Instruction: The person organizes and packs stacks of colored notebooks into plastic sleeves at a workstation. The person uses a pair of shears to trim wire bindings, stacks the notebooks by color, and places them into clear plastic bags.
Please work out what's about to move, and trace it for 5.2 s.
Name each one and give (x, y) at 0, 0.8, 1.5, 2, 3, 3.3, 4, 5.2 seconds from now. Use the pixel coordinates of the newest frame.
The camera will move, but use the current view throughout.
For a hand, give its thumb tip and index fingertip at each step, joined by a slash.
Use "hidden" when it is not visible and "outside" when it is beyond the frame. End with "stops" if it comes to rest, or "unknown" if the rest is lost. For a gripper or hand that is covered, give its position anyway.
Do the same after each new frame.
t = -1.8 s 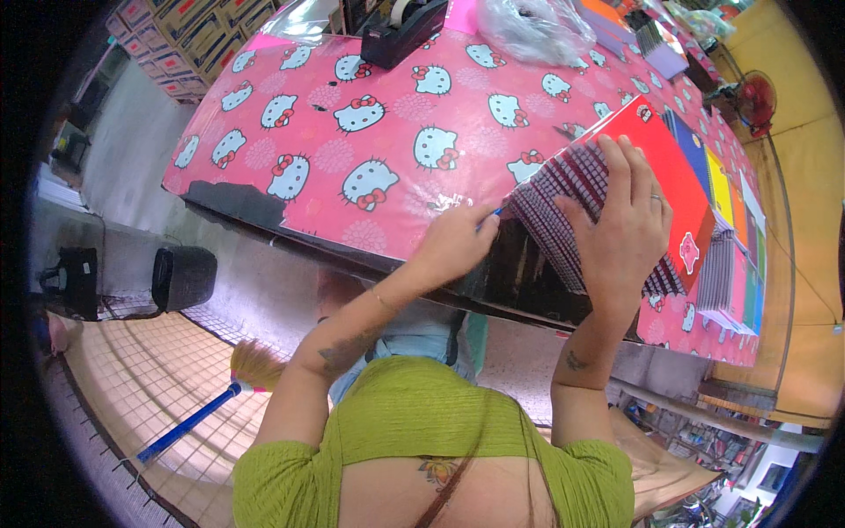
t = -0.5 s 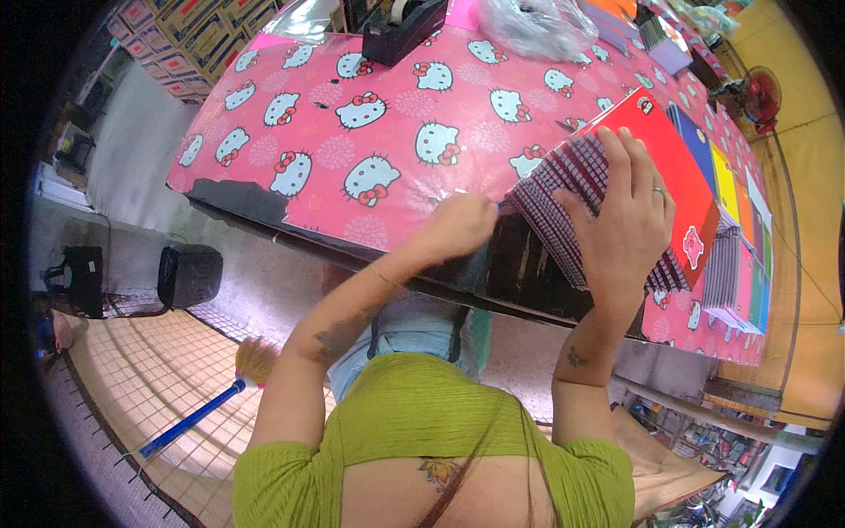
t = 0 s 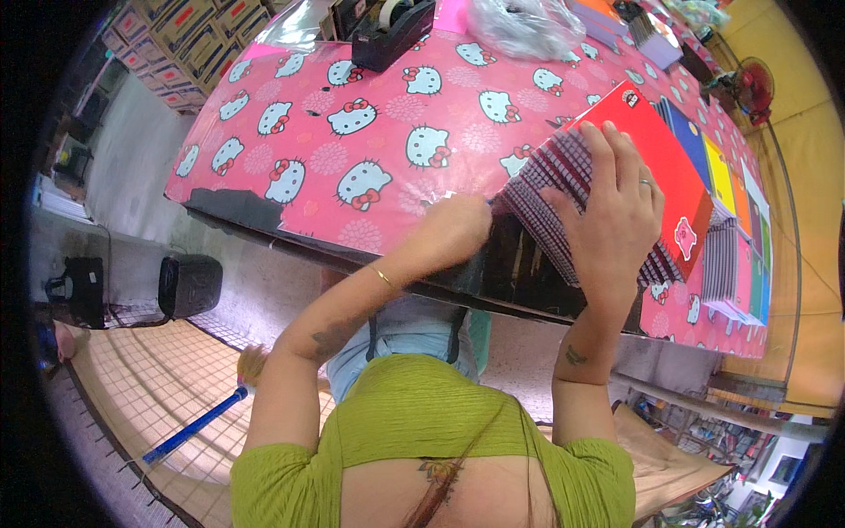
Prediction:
blue-handled wire cutters: (491, 203) (387, 166) (387, 166) (398, 142) (532, 139) (531, 121) (525, 133) (521, 135)
stack of red spiral notebooks: (609, 187) (610, 188) (625, 160) (599, 132) stops
left hand: (482, 217)/(477, 211) (534, 228)/(520, 210) (475, 113)/(474, 101) (392, 138)/(407, 137) (534, 110)/(542, 131) (536, 102)/(542, 121) (532, 111)/(531, 136) (528, 121)/(527, 135)
right hand: (559, 191)/(594, 128) (642, 232)/(625, 228) (555, 266)/(538, 244) (510, 159)/(502, 139) (525, 53)/(522, 43) (525, 59)/(518, 47) (514, 76)/(530, 62) (511, 74)/(522, 65)

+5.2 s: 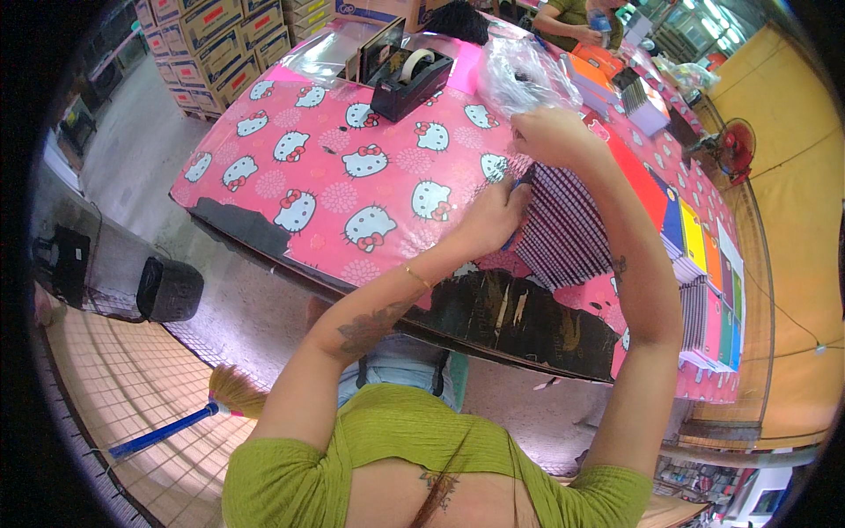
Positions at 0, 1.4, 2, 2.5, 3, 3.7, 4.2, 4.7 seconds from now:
blue-handled wire cutters: (520, 201) (512, 217) (505, 220) (504, 224) (502, 229) (499, 230) stops
left hand: (527, 188)/(524, 200) (519, 204)/(517, 220) (512, 207)/(511, 222) (510, 209)/(510, 225) (510, 214)/(509, 234) (508, 219)/(506, 237) (504, 219)/(501, 237) (500, 219)/(496, 237)
right hand: (517, 145)/(528, 137) (510, 157)/(511, 150) (502, 156)/(500, 152) (504, 162)/(504, 160) (501, 168)/(499, 164) (500, 173)/(498, 168) (496, 174)/(496, 170) (493, 174)/(493, 172)

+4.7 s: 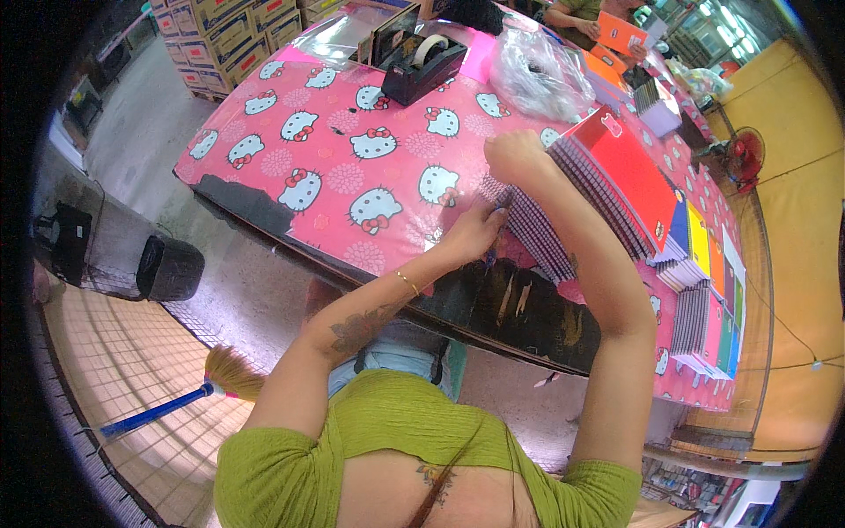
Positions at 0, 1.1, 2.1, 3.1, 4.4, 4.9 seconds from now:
blue-handled wire cutters: (499, 215) (493, 215) (484, 218) (486, 236) (341, 174) (430, 163)
left hand: (505, 206)/(500, 225) (500, 205)/(499, 220) (494, 205)/(496, 228) (491, 218)/(495, 237) (332, 161)/(343, 168) (421, 173)/(423, 162)
right hand: (499, 161)/(499, 159) (495, 171)/(493, 168) (489, 176)/(488, 172) (479, 181)/(478, 179) (537, 62)/(507, 59) (580, 164)/(595, 134)

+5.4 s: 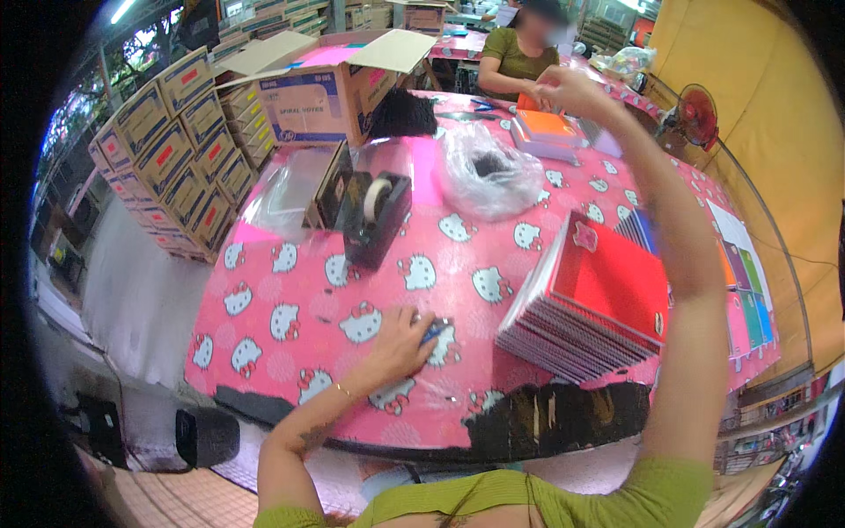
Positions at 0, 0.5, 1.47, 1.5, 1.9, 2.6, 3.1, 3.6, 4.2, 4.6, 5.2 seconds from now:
blue-handled wire cutters: (433, 331) (430, 341) (418, 343) (422, 343) (427, 339) (449, 336) (447, 311) (530, 331) (524, 335) (524, 335) (517, 340)
clear plastic bag of wire scraps: (488, 172) (485, 186) (466, 181) (473, 181) (497, 177) (533, 168) (503, 174) stops
left hand: (438, 343)/(432, 316) (436, 355)/(430, 327) (431, 351)/(425, 325) (435, 350)/(429, 324) (440, 351)/(437, 324) (453, 347)/(451, 320) (439, 325)/(446, 311) (511, 330)/(529, 321) (509, 333)/(521, 326) (505, 334)/(520, 326) (505, 340)/(509, 327)
right hand: (541, 95)/(547, 88) (512, 162)/(519, 159) (503, 169)/(517, 150) (512, 173)/(526, 158) (564, 149)/(567, 143) (537, 150)/(539, 146) (553, 225)/(523, 185) (556, 309)/(535, 289) stops

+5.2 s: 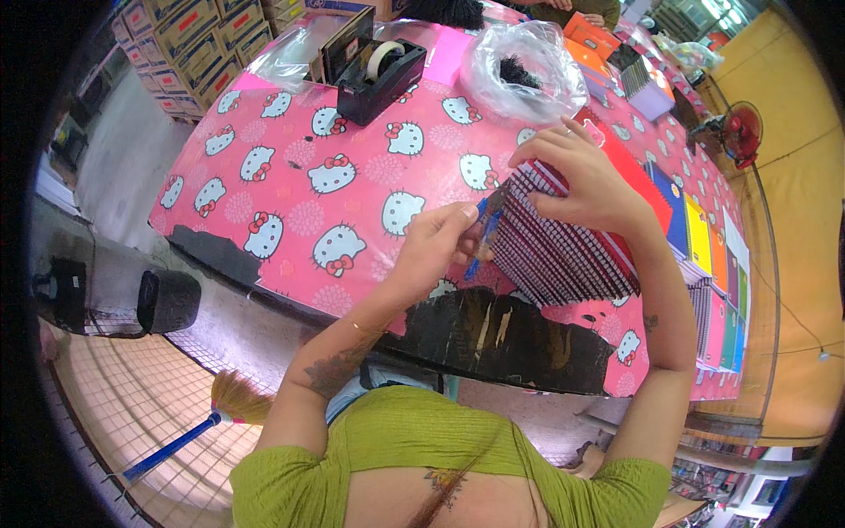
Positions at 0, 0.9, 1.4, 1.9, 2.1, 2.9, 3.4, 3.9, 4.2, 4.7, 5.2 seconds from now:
blue-handled wire cutters: (487, 222) (478, 214) (485, 229) (476, 225) (479, 235) (470, 235) (466, 239) (464, 242) (466, 245) (457, 247) (456, 245)
left hand: (473, 215)/(482, 207) (477, 222)/(477, 204) (467, 219)/(482, 235) (477, 227)/(468, 224) (468, 226)/(478, 240) (466, 227)/(472, 228) (461, 225)/(470, 240) (459, 232)/(464, 231) (460, 243)/(466, 241) (455, 239)/(458, 239) (458, 234)/(455, 237)

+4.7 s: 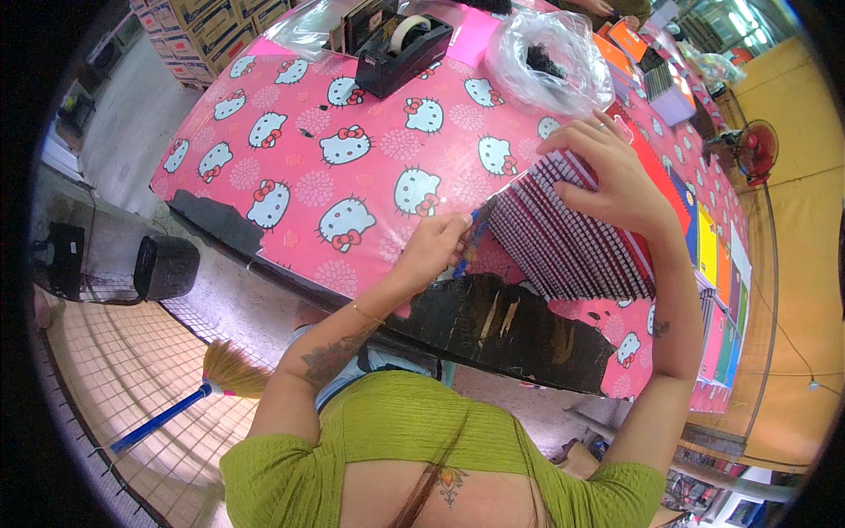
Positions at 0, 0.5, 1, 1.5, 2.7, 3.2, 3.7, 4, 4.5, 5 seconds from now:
blue-handled wire cutters: (470, 231) (469, 229) (467, 226) (465, 223) (458, 234) (464, 218) (466, 220) (454, 243) (469, 226) (336, 129)
left hand: (469, 222)/(472, 222) (472, 217)/(468, 221) (467, 212)/(461, 211) (460, 220)/(459, 229) (449, 220)/(454, 235) (453, 224)/(453, 239) (459, 223)/(453, 236) (450, 223)/(455, 243) (463, 234)/(451, 232) (334, 129)/(340, 112)
right hand: (566, 186)/(552, 152) (566, 186)/(554, 151) (566, 186)/(553, 150) (567, 185)/(554, 151) (565, 183)/(554, 150) (568, 183)/(554, 151) (567, 182)/(553, 148) (567, 180)/(552, 145) (564, 180)/(549, 145) (789, 254)/(780, 214)

